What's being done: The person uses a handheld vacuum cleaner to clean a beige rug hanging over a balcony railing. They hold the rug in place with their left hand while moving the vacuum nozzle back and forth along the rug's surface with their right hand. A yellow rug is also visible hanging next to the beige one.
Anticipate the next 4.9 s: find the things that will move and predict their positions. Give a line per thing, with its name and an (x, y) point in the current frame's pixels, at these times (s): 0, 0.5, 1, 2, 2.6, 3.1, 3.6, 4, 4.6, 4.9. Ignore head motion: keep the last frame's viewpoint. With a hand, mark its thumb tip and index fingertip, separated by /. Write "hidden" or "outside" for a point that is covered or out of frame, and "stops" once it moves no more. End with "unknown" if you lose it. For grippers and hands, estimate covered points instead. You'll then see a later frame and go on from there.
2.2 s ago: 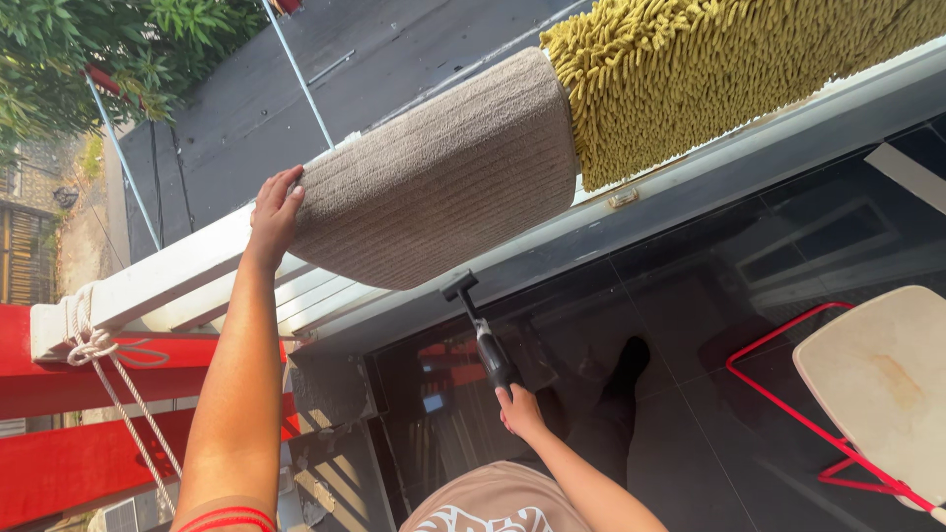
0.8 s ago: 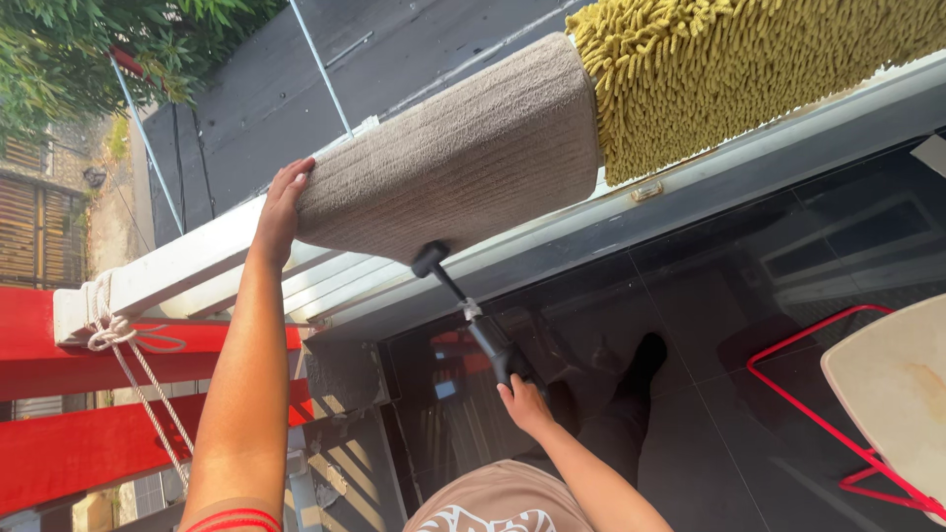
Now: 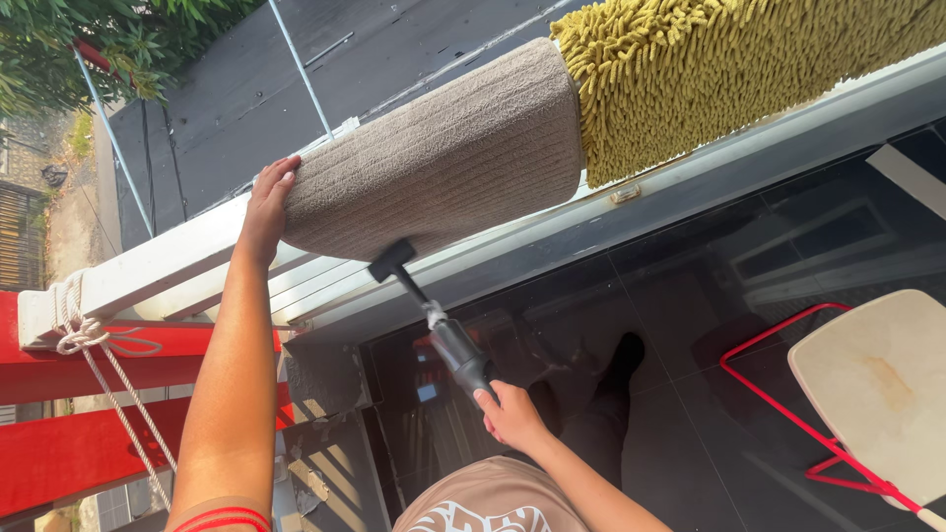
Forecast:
black handheld vacuum cleaner: (451, 340) (413, 329) (467, 321) (423, 336) (452, 324) (461, 335) (427, 334) (388, 352) (469, 318) (500, 333)
left hand: (289, 177)/(300, 159) (264, 160)/(302, 155) (276, 165)/(298, 157) (282, 161)/(301, 154) (271, 162)/(300, 157) (278, 164)/(301, 156) (278, 165)/(303, 156) (258, 163)/(302, 155) (298, 177)/(300, 154) (309, 179)/(301, 153)
right hand: (477, 393)/(487, 410) (448, 397)/(463, 391) (481, 370)/(495, 365) (460, 394)/(469, 411) (477, 385)/(490, 377) (472, 369)/(476, 380) (438, 378)/(443, 397) (421, 434)/(444, 448) (489, 377)/(500, 369) (507, 371)/(517, 384)

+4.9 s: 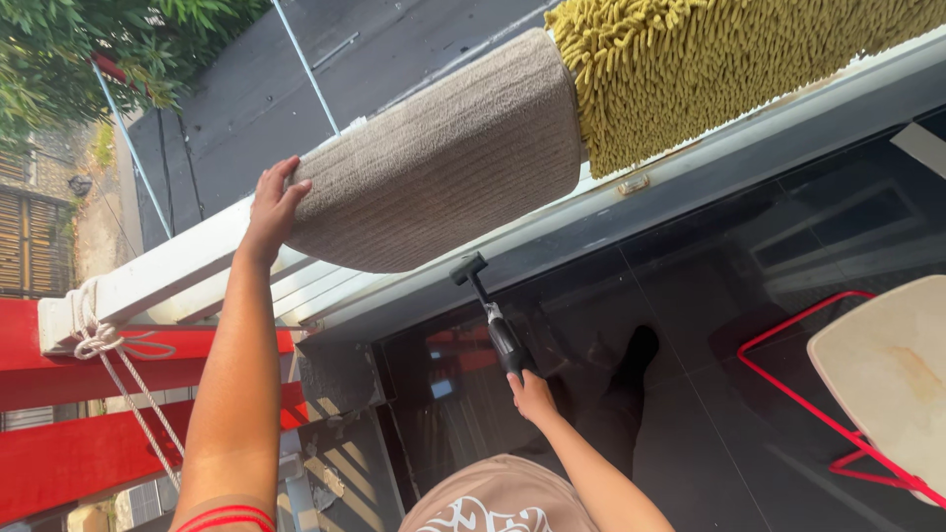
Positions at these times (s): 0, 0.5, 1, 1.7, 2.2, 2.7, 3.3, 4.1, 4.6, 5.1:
black handheld vacuum cleaner: (501, 334) (468, 330) (428, 336) (509, 325) (502, 329) (499, 329) (469, 327) (519, 330) (522, 331) (519, 312)
left hand: (306, 184)/(298, 158) (306, 184)/(296, 159) (307, 192)/(299, 155) (302, 187)/(295, 160) (307, 187)/(295, 161) (312, 187)/(297, 159) (313, 186)/(298, 157) (352, 145)/(334, 150) stops
right hand: (509, 372)/(519, 385) (479, 377)/(484, 395) (465, 435)/(478, 424) (517, 363)/(532, 364) (508, 366)/(512, 385) (496, 358)/(497, 375) (485, 415)/(489, 430) (529, 379)/(535, 389) (527, 360)/(529, 379) (520, 339)/(522, 358)

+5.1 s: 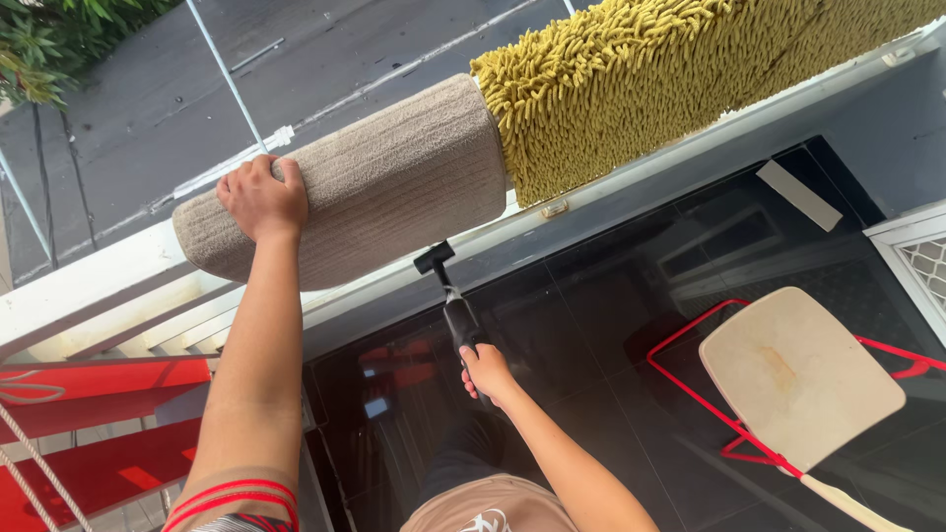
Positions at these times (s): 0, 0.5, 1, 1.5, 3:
black handheld vacuum cleaner: (460, 319) (440, 334) (442, 314) (478, 328) (448, 328)
right hand: (461, 345)/(464, 363) (464, 424)/(468, 444) (465, 395)/(481, 404) (486, 373)/(496, 374) (479, 413)/(477, 434)

